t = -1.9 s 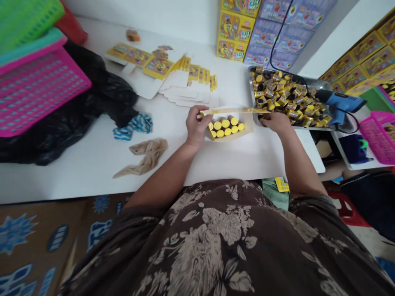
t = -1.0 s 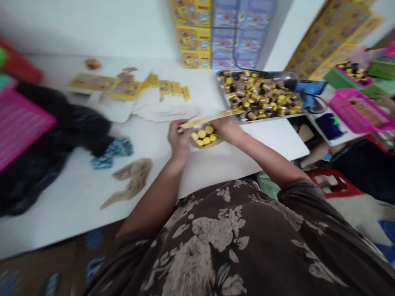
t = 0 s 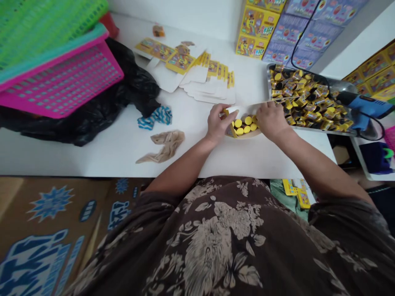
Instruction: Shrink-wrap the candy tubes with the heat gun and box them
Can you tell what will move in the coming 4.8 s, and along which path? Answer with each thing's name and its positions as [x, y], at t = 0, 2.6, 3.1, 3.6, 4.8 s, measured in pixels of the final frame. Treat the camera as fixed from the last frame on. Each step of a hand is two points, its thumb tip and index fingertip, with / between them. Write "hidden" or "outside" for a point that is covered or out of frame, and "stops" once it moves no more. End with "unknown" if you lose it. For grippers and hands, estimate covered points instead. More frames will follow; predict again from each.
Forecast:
handful of yellow-capped candy tubes: hidden hidden hidden [299, 114] [250, 124]
right hand: [251, 113]/[252, 113] [282, 123]/[292, 112] unknown

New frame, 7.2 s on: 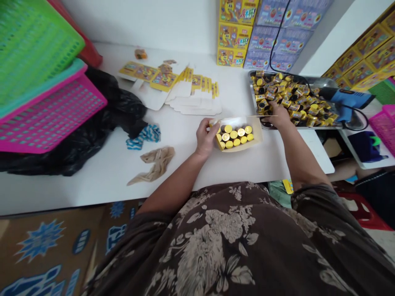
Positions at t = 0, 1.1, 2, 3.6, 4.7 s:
yellow cardboard candy box: [237, 136] [238, 136] [238, 136] hidden [246, 142]
handful of yellow-capped candy tubes: [270, 108] [242, 137] [243, 140] [240, 148] hidden
yellow-capped candy tube: hidden hidden hidden [271, 118] [256, 132]
right hand: [263, 120]/[269, 105] [234, 141]/[234, 132] [236, 133]/[238, 129] [272, 118]/[273, 114] [258, 135]/[253, 134]

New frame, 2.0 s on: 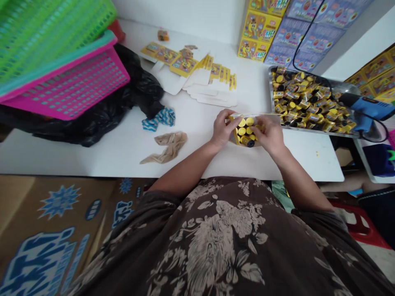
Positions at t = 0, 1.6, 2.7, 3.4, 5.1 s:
yellow cardboard candy box: [252, 131] hidden [259, 138] stops
handful of yellow-capped candy tubes: [253, 136] [249, 145] hidden hidden hidden
yellow-capped candy tube: hidden [285, 118] [270, 130] [276, 123] [296, 114]
right hand: [250, 127]/[252, 124] [286, 118]/[288, 115] [272, 133]/[266, 131] [275, 127]/[275, 123] [295, 112]/[290, 111]

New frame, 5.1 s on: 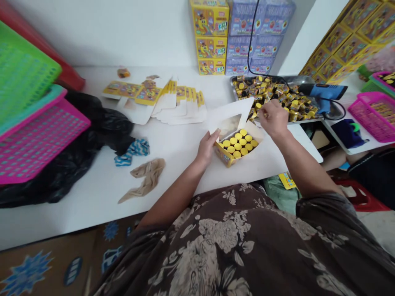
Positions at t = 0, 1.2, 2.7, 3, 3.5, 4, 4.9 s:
yellow cardboard candy box: [236, 141] [237, 152] [237, 152] [237, 152] [237, 152] [239, 151] [239, 149]
yellow-capped candy tube: hidden hidden [224, 142] [217, 136] [211, 139] [208, 133] [212, 151]
yellow-capped candy tube: hidden hidden [233, 148] [232, 140] [224, 144] stops
left hand: [219, 127]/[220, 134] [215, 136]/[211, 133] [227, 146]/[226, 142] [225, 138]/[220, 134] [212, 136]/[206, 136] [217, 137]/[211, 126] [214, 147]/[209, 147]
right hand: [261, 111]/[258, 111] [271, 108]/[277, 106] [235, 154]/[232, 150] [229, 147]/[230, 139] [223, 146]/[224, 143] [234, 138]/[235, 138] [231, 151]/[227, 141]

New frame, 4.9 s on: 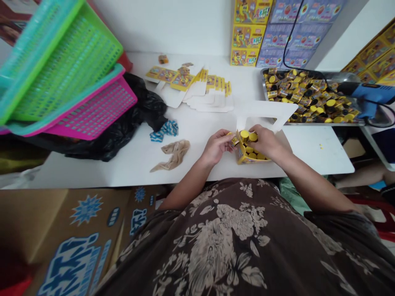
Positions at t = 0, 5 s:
blue heat gun: [374, 91] [348, 94]
left hand: [238, 135]/[232, 136] [258, 116]/[254, 118]
right hand: [251, 144]/[248, 133] [320, 119]/[326, 121]

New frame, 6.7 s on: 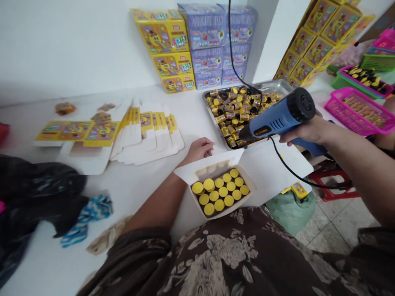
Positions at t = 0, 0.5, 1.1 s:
blue heat gun: [279, 118] [265, 99] [247, 76]

